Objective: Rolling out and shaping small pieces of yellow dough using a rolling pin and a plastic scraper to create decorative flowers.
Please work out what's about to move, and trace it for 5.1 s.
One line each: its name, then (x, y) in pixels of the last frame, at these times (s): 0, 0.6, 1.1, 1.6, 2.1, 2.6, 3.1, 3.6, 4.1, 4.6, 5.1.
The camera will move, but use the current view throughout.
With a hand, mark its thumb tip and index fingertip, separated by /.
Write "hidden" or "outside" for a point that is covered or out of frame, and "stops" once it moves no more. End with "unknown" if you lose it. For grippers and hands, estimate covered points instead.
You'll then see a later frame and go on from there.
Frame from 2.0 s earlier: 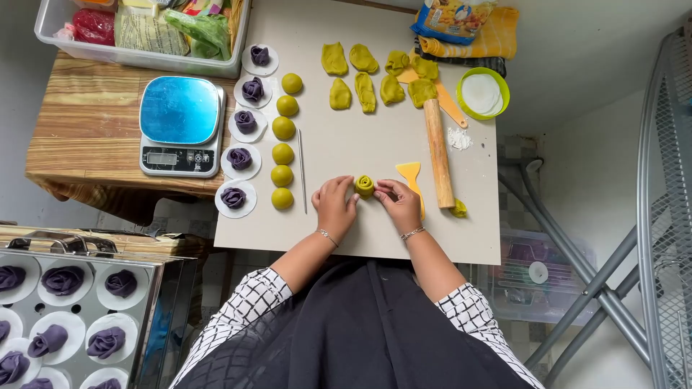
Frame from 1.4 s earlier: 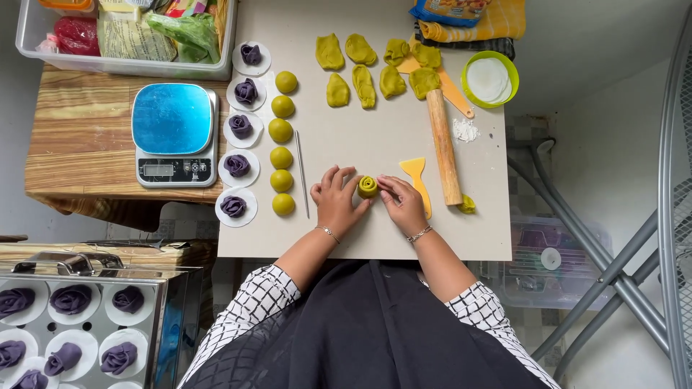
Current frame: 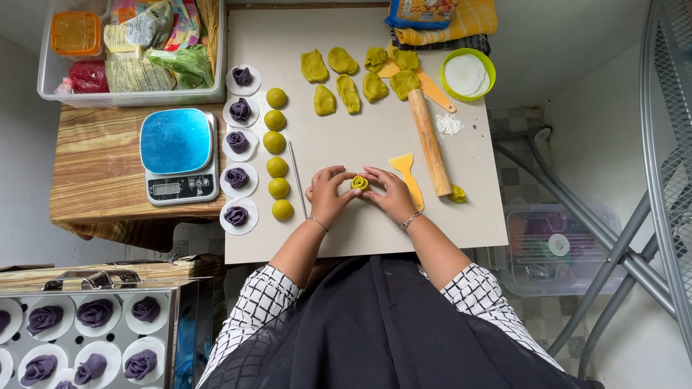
white paper circle: hidden hidden hidden hidden hidden hidden (474, 55) (478, 77) (346, 189) (339, 199) (314, 192)
left hand: (360, 191)/(356, 176) (357, 195)/(355, 181) (358, 198)/(355, 180) (357, 199)/(353, 183) (417, 190)/(416, 170) (456, 154)/(446, 137) (453, 153)/(445, 135) (457, 133)/(420, 103) (327, 211)/(316, 189) (339, 207)/(335, 184) (364, 193)/(355, 169)
right hand: (360, 196)/(364, 169) (361, 197)/(365, 174) (369, 192)/(369, 178) (370, 192)/(371, 179) (435, 150)/(437, 140) (473, 78)/(481, 71) (475, 78)/(490, 63) (452, 114)/(461, 124) (384, 196)/(388, 183) (359, 197)/(364, 171) (365, 194)/(366, 178)

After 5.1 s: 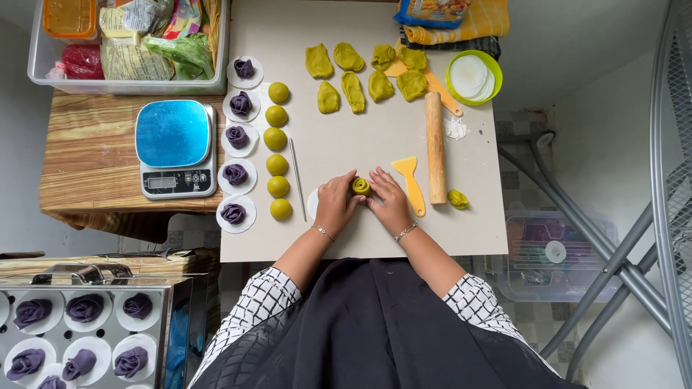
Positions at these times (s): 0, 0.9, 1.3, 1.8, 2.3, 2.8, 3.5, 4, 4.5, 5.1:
yellow dough rose: (360, 186) (360, 186) (361, 188) (361, 187) (360, 187) (360, 187) (344, 183) (322, 199) stops
yellow plastic scraper: (411, 180) (411, 180) (409, 177) (406, 201) (390, 203) (380, 199) (365, 195) (343, 207) stops
left hand: (363, 197)/(355, 172) (363, 198)/(356, 170) (362, 196)/(352, 169) (360, 197)/(355, 179) (358, 197)/(352, 181) (357, 194)/(352, 180) (341, 194)/(336, 176) (322, 211)/(312, 194) (318, 216)/(304, 193) (329, 211)/(305, 187)
right hand: (364, 198)/(365, 182) (368, 198)/(368, 181) (411, 198)/(419, 188) (417, 218)/(422, 204) (403, 214)/(403, 207) (394, 207)/(393, 199) (380, 195)/(379, 190) (357, 206)/(355, 201) stops

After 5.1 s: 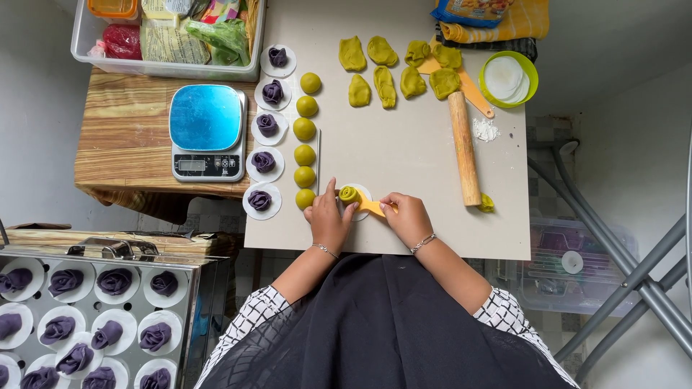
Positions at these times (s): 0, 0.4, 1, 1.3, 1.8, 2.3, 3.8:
yellow dough rose: (348, 194) (350, 197) (354, 198) (356, 198) (354, 200) (354, 197) (343, 120)
white paper circle: (354, 201) (354, 201) (354, 201) (354, 201) (354, 201) (352, 201) (335, 125)
yellow plastic scraper: (369, 205) (370, 207) (376, 207) (395, 206) (409, 185) stops
thin metal rod: (319, 165) (319, 165) (319, 165) (319, 165) (329, 165) (333, 164) (337, 199)
left hand: (354, 206)/(332, 180) (355, 206)/(336, 182) (357, 209)/(342, 184) (354, 211)/(346, 187) (349, 228)/(350, 214) (344, 228)/(345, 212) (331, 244)/(331, 241)
right hand: (385, 205)/(381, 203) (385, 207)/(383, 205) (391, 208)/(390, 206) (409, 208)/(408, 205) (413, 194)/(417, 181) (359, 210)/(359, 185) (341, 134)/(353, 108)

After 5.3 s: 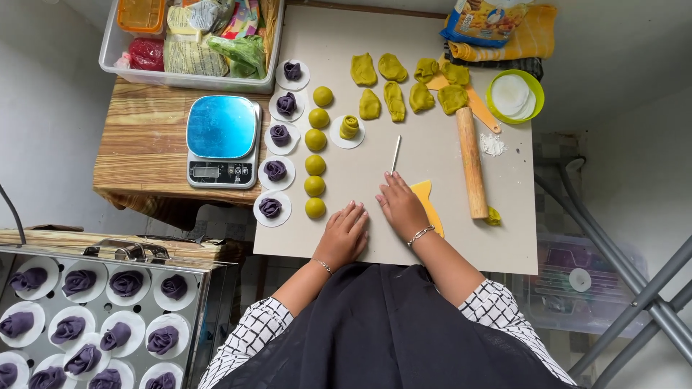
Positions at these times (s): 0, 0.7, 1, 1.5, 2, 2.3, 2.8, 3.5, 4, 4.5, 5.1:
yellow plastic scraper: (426, 202) (429, 217) (441, 213) (441, 213) (441, 213) (441, 213) (435, 216) (413, 219) (348, 206) (350, 195) (352, 192)
thin metal rod: (395, 162) (452, 149) (454, 159) stops
yellow dough ball: (315, 209) (315, 209) (315, 209) (316, 207) (336, 210) (363, 210) (403, 198) (401, 195) (397, 197) (397, 207) (397, 207)
left hand: (364, 232)/(368, 214) (364, 231)/(366, 215) (336, 220)/(332, 211) (326, 215)/(306, 200) (342, 219)/(332, 203) (363, 218)/(362, 199) (403, 207)/(403, 186) (379, 246)/(385, 240) (341, 236)/(344, 225) (346, 231)/(347, 212) (349, 229)/(351, 210)
right hand: (377, 196)/(380, 186) (442, 180)/(440, 161) (404, 191)/(398, 174) (345, 229)/(340, 209) (348, 227)/(342, 210) (374, 217)/(367, 204) (438, 221)/(434, 208) (388, 241)/(389, 237) (391, 206)/(393, 185) (412, 198)/(421, 180) (465, 192)/(477, 179)

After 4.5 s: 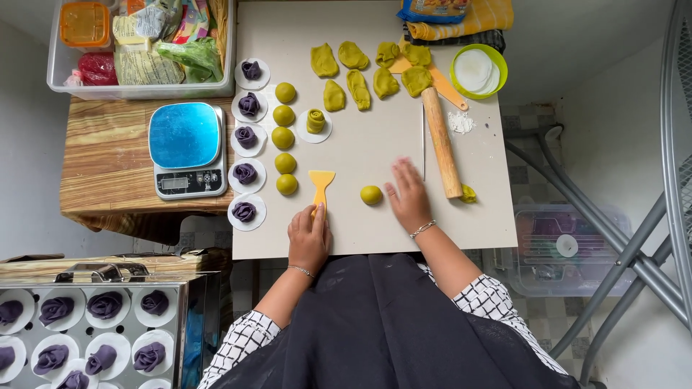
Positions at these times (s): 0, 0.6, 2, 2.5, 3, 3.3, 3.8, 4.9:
wooden rolling pin: (441, 143) (442, 141) (419, 166) (421, 167) (414, 166) (408, 171) (378, 197) (378, 197)
left hand: (323, 224)/(322, 206) (326, 222)/(325, 203) (375, 203)/(379, 187) (343, 169)/(323, 153) (341, 163)/(320, 147) (337, 172)/(325, 148) (362, 196)/(345, 182) (358, 192)/(341, 171)
right hand: (385, 184)/(392, 165) (439, 171)/(449, 158) (431, 197)/(440, 178) (434, 195)/(442, 176) (428, 191)/(436, 174) (425, 192)/(431, 175) (392, 204)/(392, 186) (404, 182)/(406, 162)

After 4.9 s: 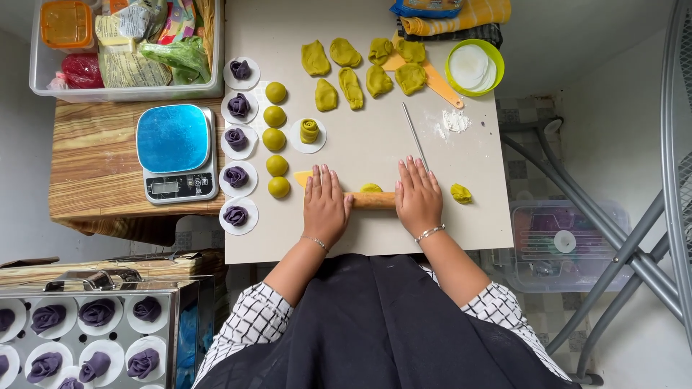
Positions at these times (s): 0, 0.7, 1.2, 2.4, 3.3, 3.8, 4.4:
wooden rolling pin: (372, 200) (372, 203) (371, 184) (373, 195) (373, 185) (373, 204) (372, 197)
left hand: (351, 195)/(333, 173) (352, 210)/(335, 184) (351, 166)/(333, 145) (362, 200)/(343, 172) (357, 185)/(341, 161) (357, 229)/(343, 198) (356, 216)/(342, 184)
right hand: (398, 184)/(400, 164) (396, 195)/(399, 171) (393, 158)/(400, 137) (393, 188)/(397, 163) (395, 167)/(403, 143) (395, 210)/(401, 184) (393, 198)/(398, 174)

